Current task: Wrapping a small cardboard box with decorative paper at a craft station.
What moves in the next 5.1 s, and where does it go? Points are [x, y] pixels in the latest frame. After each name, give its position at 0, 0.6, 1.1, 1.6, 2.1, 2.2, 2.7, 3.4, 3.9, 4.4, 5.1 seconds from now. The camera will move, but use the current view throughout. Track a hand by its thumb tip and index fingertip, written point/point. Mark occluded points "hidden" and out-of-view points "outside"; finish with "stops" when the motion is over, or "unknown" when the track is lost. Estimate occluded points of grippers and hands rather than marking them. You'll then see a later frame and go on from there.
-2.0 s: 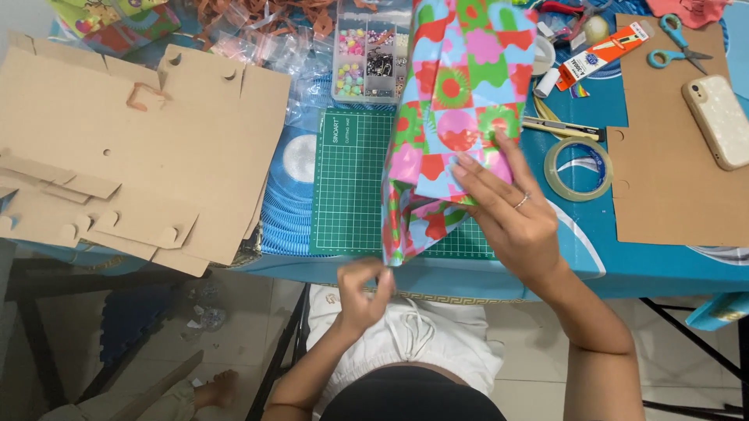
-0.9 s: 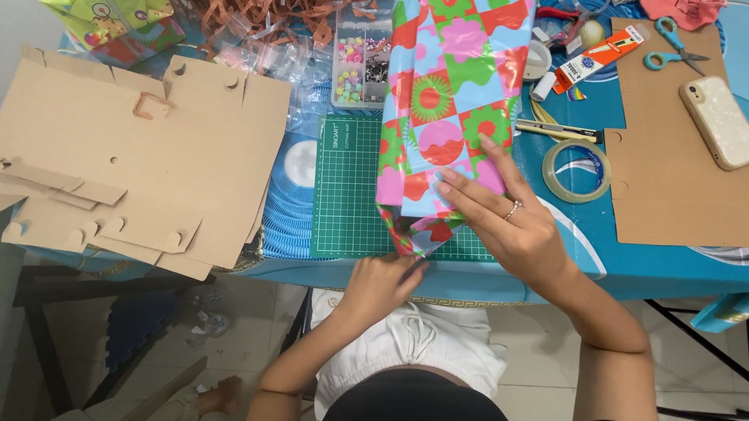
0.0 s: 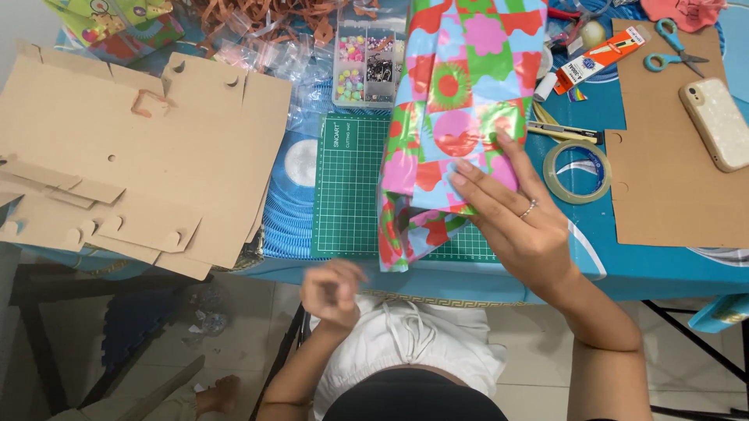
box wrapped in colorful floral paper: [461, 108] [408, 155] [408, 157] [406, 157] [406, 156] [408, 155] [404, 156] [399, 156] [395, 157] [394, 154] [392, 162]
left hand: [340, 283]/[346, 285] [406, 255]/[366, 190] [379, 247]/[387, 194] [365, 265]/[353, 232] [349, 279]/[339, 238] [359, 266]/[342, 236] [357, 276]/[329, 256] [357, 244]/[342, 191] [341, 243]/[356, 217] [352, 246]/[362, 221] [364, 254]/[380, 250]
right hand: [468, 192]/[454, 178] [428, 229]/[401, 219] [408, 229]/[400, 220] [404, 231]/[393, 218] [407, 227]/[392, 216] [402, 228]/[391, 217] [399, 226]/[389, 215] [387, 238]/[378, 219] [382, 250]/[371, 220] stops

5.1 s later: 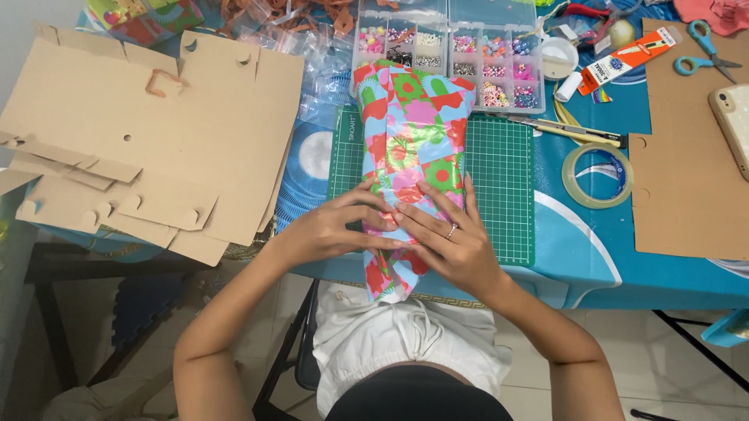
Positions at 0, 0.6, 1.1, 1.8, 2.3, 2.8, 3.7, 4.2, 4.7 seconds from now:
left hand: [380, 251]/[397, 247] [386, 250]/[394, 248] [398, 244]/[393, 241] [400, 236]/[388, 239] [406, 239]/[397, 239] [410, 236]/[396, 235] [407, 243]/[407, 226] [407, 243]/[406, 225] [405, 264]/[411, 233]
right hand: [399, 244]/[394, 218] [399, 244]/[396, 223] [404, 234]/[407, 214] [401, 267]/[381, 258] [419, 259]/[394, 264] [426, 233]/[423, 216] [414, 254]/[389, 258] [412, 249]/[385, 249] [436, 279]/[415, 271]

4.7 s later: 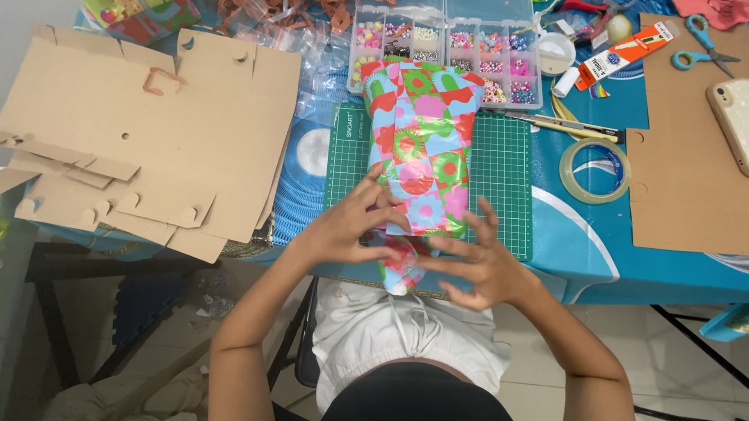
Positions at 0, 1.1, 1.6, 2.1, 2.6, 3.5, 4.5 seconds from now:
left hand: [402, 257]/[408, 226] [391, 267]/[412, 242] [408, 262]/[424, 267] [409, 264]/[417, 284] [407, 273]/[415, 289] [410, 277]/[414, 282] [415, 234]/[422, 192]
right hand: [434, 272]/[412, 265] [423, 241]/[438, 209] [431, 239]/[427, 216] [435, 232]/[426, 213] [435, 232]/[425, 212] [432, 244]/[424, 247] [414, 239]/[423, 233]

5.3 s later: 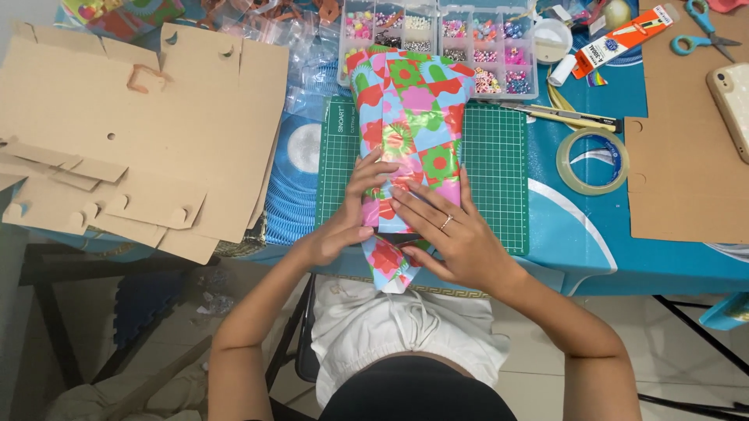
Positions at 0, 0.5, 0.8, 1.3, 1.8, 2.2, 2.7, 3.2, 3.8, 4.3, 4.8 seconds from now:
left hand: [375, 231]/[390, 178] [371, 236]/[392, 198] [374, 235]/[393, 206] [376, 234]/[392, 223] [385, 239]/[394, 222] [391, 226]/[397, 221] [398, 226]/[399, 217] [399, 225]/[397, 218] [393, 239]/[400, 217] [393, 232]/[404, 214] [395, 239]/[405, 215]
right hand: [399, 247]/[390, 206] [402, 235]/[392, 207] [396, 232]/[392, 206] [395, 219]/[410, 204] [388, 225]/[393, 196] [419, 224]/[417, 207] [411, 227]/[415, 224] [411, 243]/[388, 238] [407, 239]/[393, 240] [404, 246]/[399, 250] [403, 231]/[396, 234]

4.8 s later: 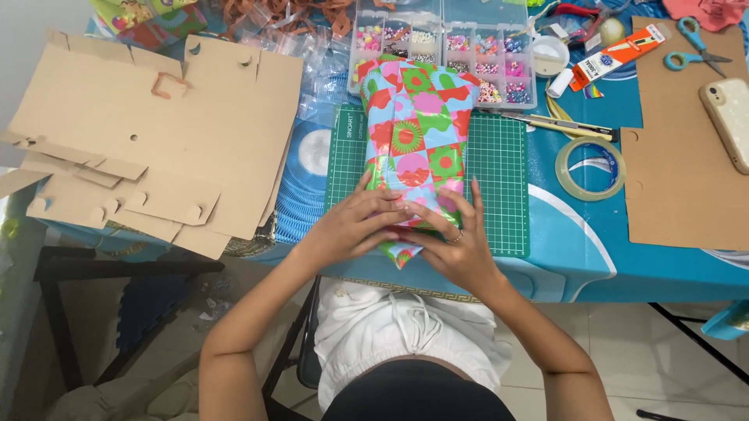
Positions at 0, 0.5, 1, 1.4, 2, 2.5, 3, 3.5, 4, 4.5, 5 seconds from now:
left hand: [401, 239]/[411, 216] [402, 229]/[412, 213] [400, 255]/[404, 225] [401, 241]/[405, 237] [398, 243]/[393, 241] [401, 242]/[402, 228] [402, 223]/[401, 218] [390, 230]/[392, 225] [384, 222]/[392, 224] [384, 224]/[389, 225] [384, 229]/[369, 223]
right hand: [408, 232]/[402, 234] [411, 226]/[416, 233] [415, 229]/[415, 232] [418, 242]/[410, 248] [414, 239]/[411, 243] [416, 241]/[413, 234] [424, 220]/[424, 220] [424, 227]/[431, 226] [428, 226]/[432, 224] [430, 228]/[435, 226] [425, 240]/[431, 232]

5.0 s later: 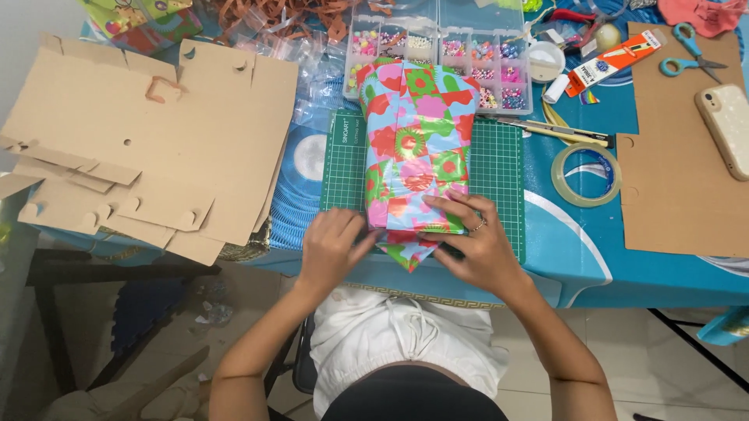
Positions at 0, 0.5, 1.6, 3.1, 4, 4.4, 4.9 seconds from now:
box wrapped in colorful floral paper: [418, 150] [414, 150] [404, 157] stops
left hand: [379, 234]/[364, 228] [389, 267]/[356, 220] [368, 239]/[363, 201] [395, 242]/[360, 204] [391, 249]/[362, 206] [389, 249]/[361, 205] [389, 243]/[364, 204]
right hand: [420, 246]/[425, 238] [416, 232]/[414, 206] [415, 231]/[403, 201] [419, 246]/[412, 215] [419, 289]/[403, 246] [403, 277]/[395, 241] [392, 261]/[391, 233]

